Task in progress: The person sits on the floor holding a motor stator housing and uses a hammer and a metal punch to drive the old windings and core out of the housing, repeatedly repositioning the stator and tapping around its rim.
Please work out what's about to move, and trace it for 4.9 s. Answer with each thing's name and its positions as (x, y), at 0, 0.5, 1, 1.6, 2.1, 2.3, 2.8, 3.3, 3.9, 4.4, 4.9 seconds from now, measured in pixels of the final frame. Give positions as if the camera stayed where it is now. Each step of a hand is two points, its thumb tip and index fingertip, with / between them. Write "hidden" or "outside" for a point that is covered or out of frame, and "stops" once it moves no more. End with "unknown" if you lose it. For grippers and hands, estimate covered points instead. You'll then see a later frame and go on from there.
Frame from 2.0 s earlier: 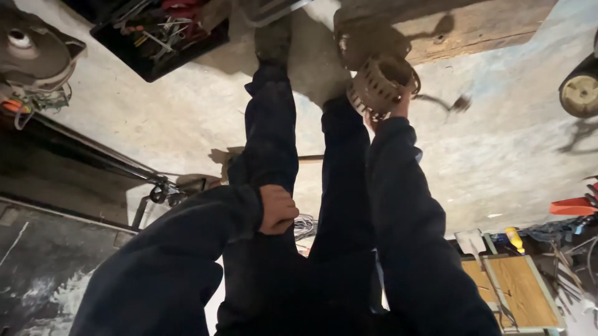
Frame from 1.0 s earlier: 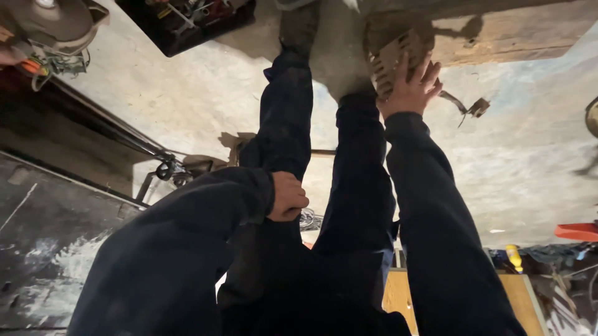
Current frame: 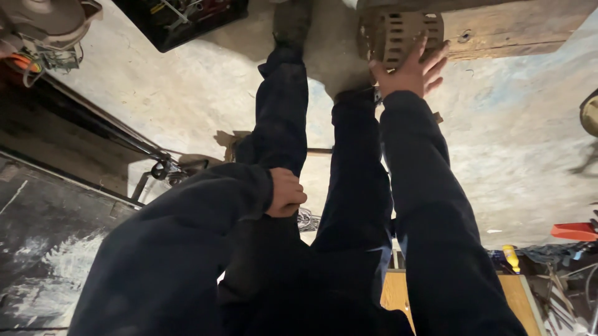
rusty slotted motor stator housing: (406, 39) (409, 40) (409, 40) (414, 39) (412, 44) (408, 45) (404, 44) outside stops
left hand: (296, 205)/(296, 201) (298, 204)/(296, 201) (299, 206)/(298, 202) (301, 206)/(298, 202) (300, 209)/(297, 205) (303, 209)/(301, 206) (300, 203)/(301, 199) (318, 169)/(317, 158) (337, 172)/(341, 162) (337, 176)/(346, 170) (263, 48)/(262, 46)
right hand: (373, 67)/(430, 31) (380, 69)/(424, 32) (371, 73)/(398, 39) (372, 68)/(383, 48) (373, 69)/(390, 39) (369, 67)/(393, 34) (377, 70)/(404, 38) (383, 86)/(394, 58) (356, 30)/(362, 15) (163, 60)/(160, 45) outside

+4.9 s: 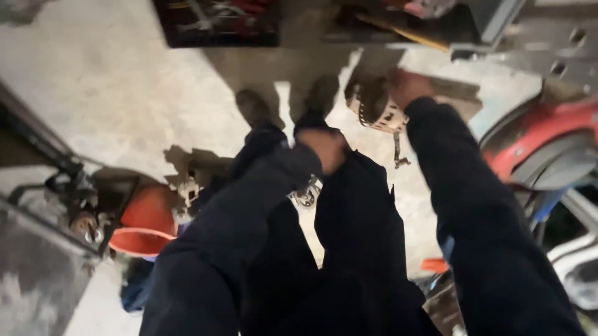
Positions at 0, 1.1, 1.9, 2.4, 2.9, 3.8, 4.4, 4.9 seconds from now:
small hammer with yellow wooden handle: (397, 31) (523, 75) (497, 97) (471, 84) (486, 88) stops
rusty L-shaped metal square: hidden (367, 13) (331, 28) (335, 32) (321, 34) outside outside (372, 23)
red pipe wrench: (437, 9) (437, 9) (437, 9) (437, 9) (420, 13) (576, 91) (492, 93) (463, 86)
left hand: (341, 156)/(336, 152) (349, 16)/(348, 11) (269, 23)/outside (298, 24)/outside (317, 33)/(323, 24) (287, 32)/(297, 6) (327, 50)/(334, 34) (368, 63)/(387, 31)
right hand: (385, 85)/(391, 72) (516, 109)/(514, 122) (515, 101)/(524, 95) (492, 85)/(505, 85) (438, 19)/(444, 1) (580, 94)/(591, 94) (508, 91)/(508, 93) (474, 97)/(474, 97)

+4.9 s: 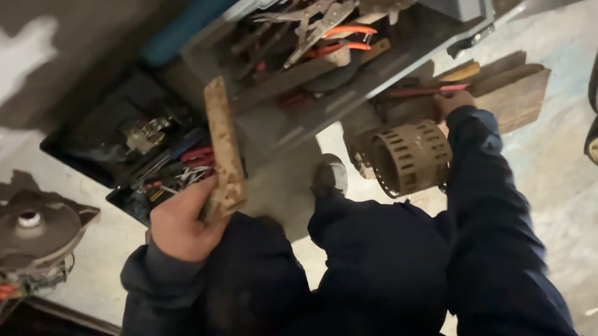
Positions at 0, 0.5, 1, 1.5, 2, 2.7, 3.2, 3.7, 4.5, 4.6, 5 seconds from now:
rusty L-shaped metal square: (225, 159) (197, 159) (160, 152) (167, 146) (162, 141) (209, 156) (401, 122) (372, 106) (341, 89) stops
red pipe wrench: (416, 93) (432, 93) stops
long flat metal file: (285, 81) (271, 84) (342, 43) (321, 49) hidden hidden hidden hidden hidden hidden hidden
red-handled screwdriver: (294, 100) (294, 100) (294, 100) (294, 100) (294, 100) hidden hidden outside outside stops
left hand: (229, 208)/(217, 175) (227, 201)/(214, 170) (206, 199)/(190, 166) (212, 187)/(198, 160) (198, 188)/(182, 160) (212, 193)/(200, 161) (312, 110)/(314, 94) unknown
right hand: (435, 96)/(437, 94) (290, 90)/(279, 60) (372, 69)/(378, 36) (349, 43)/(353, 23) (310, 82)/(303, 78) (281, 109)/(274, 99) (507, 315)/(516, 293) outside outside/(481, 335) outside/(476, 334) outside/(473, 335)

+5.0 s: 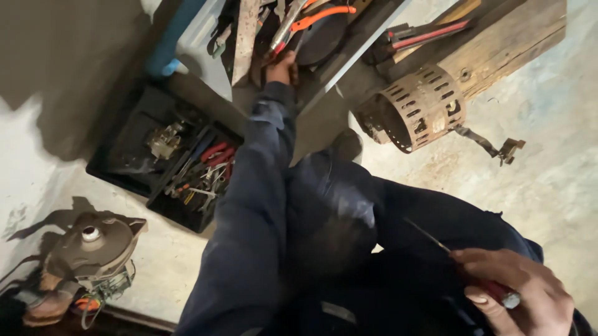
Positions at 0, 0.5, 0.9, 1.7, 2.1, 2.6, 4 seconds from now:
rusty slotted motor stator housing: (420, 107) (420, 107) (420, 107) (420, 107) (420, 107) (420, 107) (467, 144)
steel chisel punch: (295, 51) (292, 132) (282, 176) (314, 229) (346, 224) (542, 304) (542, 107)
left hand: (291, 53)/(291, 57) (276, 158)/(277, 133) (271, 185)/(268, 168) (292, 204)/(288, 200) (315, 208)/(314, 195) outside/(577, 321) (548, 114)/(540, 111)
right hand: (464, 282)/(477, 263) (393, 97)/(395, 73) (322, 195)/(300, 166) (349, 269)/(320, 246) (396, 260)/(356, 234) (581, 284)/(542, 272) (512, 188)/(516, 156)

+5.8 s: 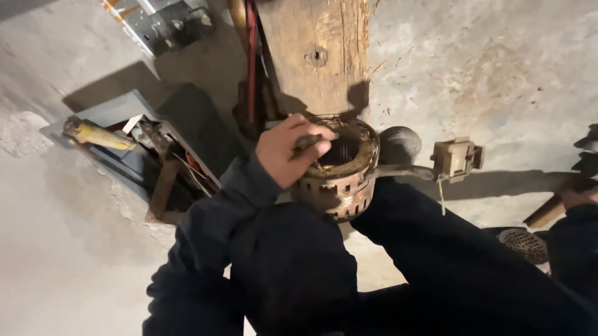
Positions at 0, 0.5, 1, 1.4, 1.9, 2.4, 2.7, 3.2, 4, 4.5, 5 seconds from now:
steel chisel punch: (310, 141) (313, 154) (311, 151) (310, 153) (311, 151) (313, 149) (314, 149) (303, 156) stops
heavy lump hammer: (556, 205) (556, 205) (529, 202) (535, 201) outside (336, 212) (381, 222) (357, 222) (502, 317) (511, 317) (458, 308)
left hand: (327, 147)/(330, 135) (328, 162)/(329, 151) (326, 161)/(326, 149) (325, 163)/(323, 152) (312, 165)/(326, 149) (318, 161)/(308, 141) (305, 161)/(316, 146) (300, 160)/(307, 152) (297, 160)/(313, 153) (296, 161)/(311, 155) (294, 159)/(309, 152)

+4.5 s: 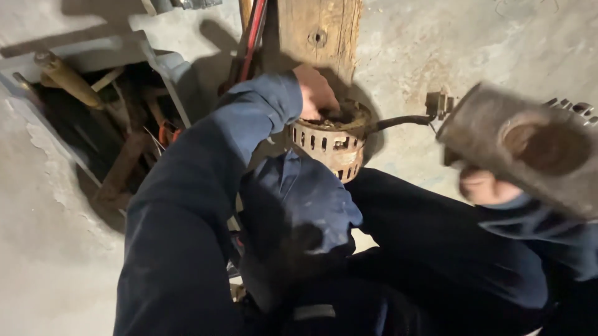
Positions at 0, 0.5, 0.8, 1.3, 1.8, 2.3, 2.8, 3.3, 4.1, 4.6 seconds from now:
steel chisel punch: (329, 114) (329, 116) (320, 106) (306, 97) (340, 38) (336, 41) (319, 91) (323, 101) (327, 117) (330, 114)
heavy lump hammer: (523, 149) (482, 151) (383, 118) (455, 93) outside outside outside outside (368, 121) (434, 136)
left hand: (321, 118)/(333, 114) (317, 121)/(330, 115) (311, 113)/(324, 104) (316, 110)/(308, 101) (352, 43)/(338, 40) (340, 48)/(331, 38) (326, 98)/(333, 85) (326, 104)/(333, 94) (313, 115)/(334, 111) (315, 109)/(337, 109)
right hand: (465, 168)/(458, 139) (404, 144)/(411, 114) (408, 152)/(414, 121) (442, 147)/(447, 129) (487, 103)/(480, 102) (482, 100)/(488, 106) (486, 97)/(491, 104) (484, 90)/(491, 98) (403, 145)/(402, 111) (392, 132)/(393, 98)

